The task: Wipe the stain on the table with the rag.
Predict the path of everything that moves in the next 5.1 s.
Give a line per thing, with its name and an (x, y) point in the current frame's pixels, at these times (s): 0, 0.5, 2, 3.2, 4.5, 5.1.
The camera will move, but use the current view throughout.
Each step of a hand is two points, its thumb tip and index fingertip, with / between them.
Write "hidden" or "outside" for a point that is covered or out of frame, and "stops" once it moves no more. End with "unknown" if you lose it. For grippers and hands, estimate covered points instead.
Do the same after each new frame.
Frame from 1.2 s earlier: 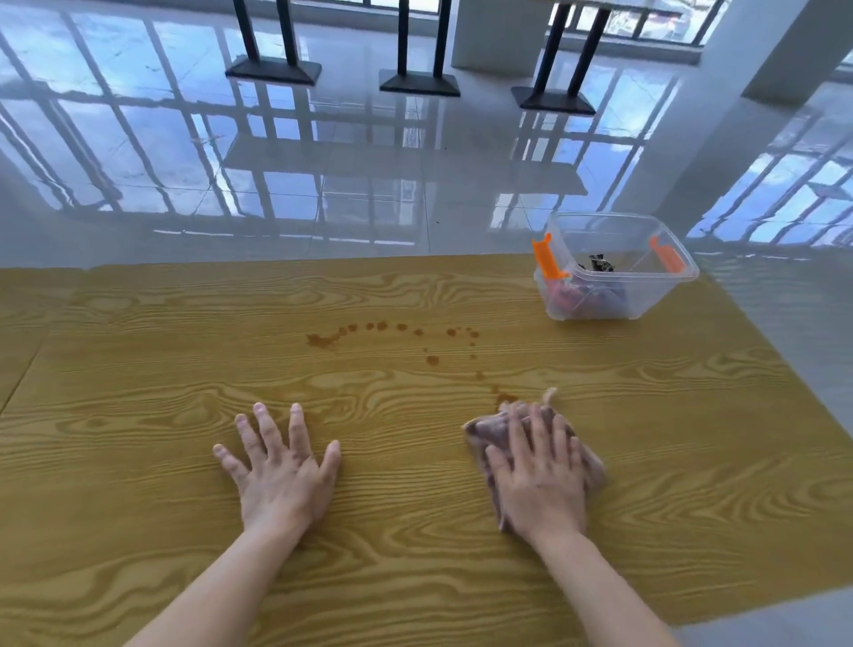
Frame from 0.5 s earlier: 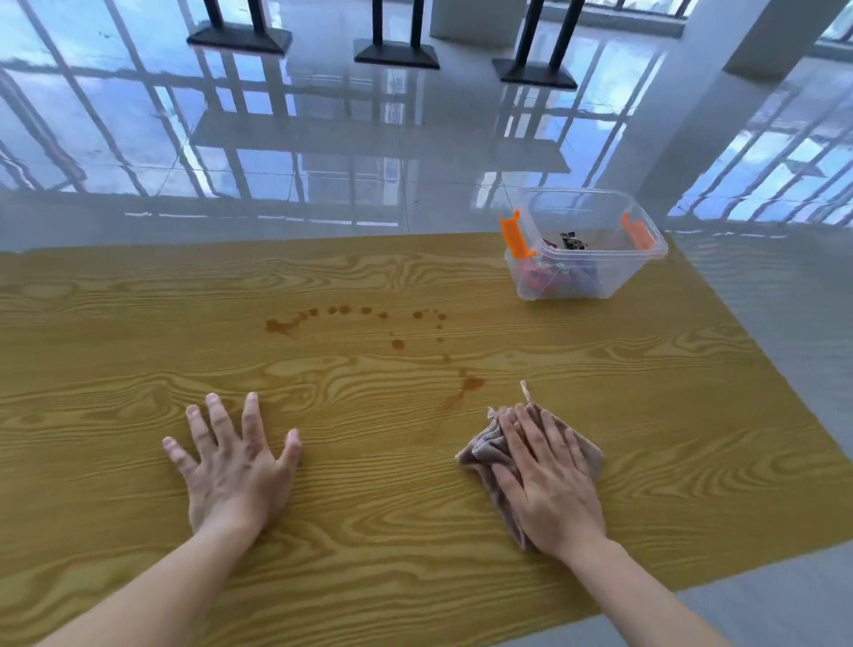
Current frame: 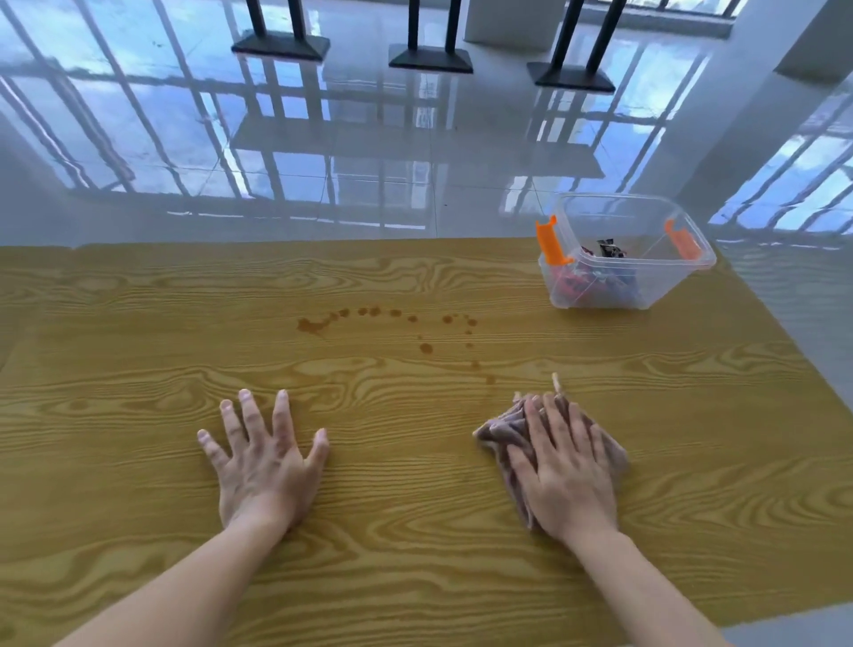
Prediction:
gray-mauve rag: (549, 452) (526, 419) (497, 333) (461, 420) (407, 370) (422, 400)
left hand: (320, 427)/(278, 391) (321, 428)/(279, 390) (317, 392)/(268, 364) (317, 392)/(270, 365) (312, 397)/(272, 358) (281, 411)/(268, 360)
right hand: (517, 450)/(536, 404) (493, 414)/(520, 374) (467, 327)/(488, 297) (429, 449)/(426, 393) (371, 391)/(373, 343) (389, 427)/(378, 379)

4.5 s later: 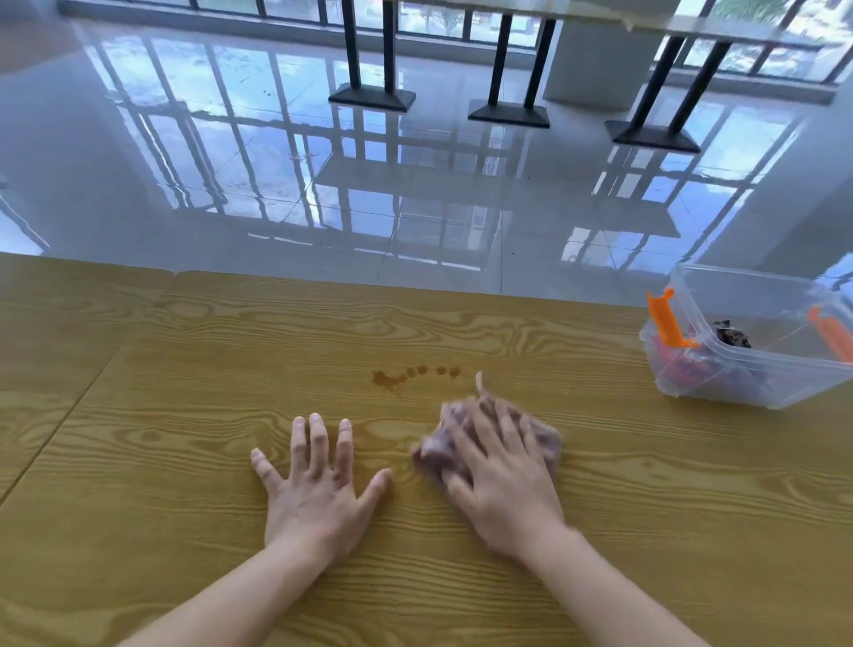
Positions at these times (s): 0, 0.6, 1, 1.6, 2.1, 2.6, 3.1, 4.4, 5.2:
gray-mauve rag: (489, 450) (504, 489) (480, 381) (479, 456) (453, 436) (391, 362) (438, 369) (470, 383) (275, 308)
left hand: (383, 466)/(343, 411) (347, 477)/(340, 415) (345, 478)/(338, 417) (345, 476)/(339, 418) (336, 471)/(332, 422) (304, 453)/(300, 428) (305, 457)/(292, 431) (279, 460)/(289, 419) (213, 464)/(200, 429)
right hand: (446, 468)/(453, 411) (462, 516)/(455, 454) (446, 382)/(454, 344) (437, 474)/(439, 419) (411, 451)/(418, 400) (349, 371)/(350, 340) (387, 368)/(407, 336) (431, 383)/(446, 348) (219, 310)/(242, 286)

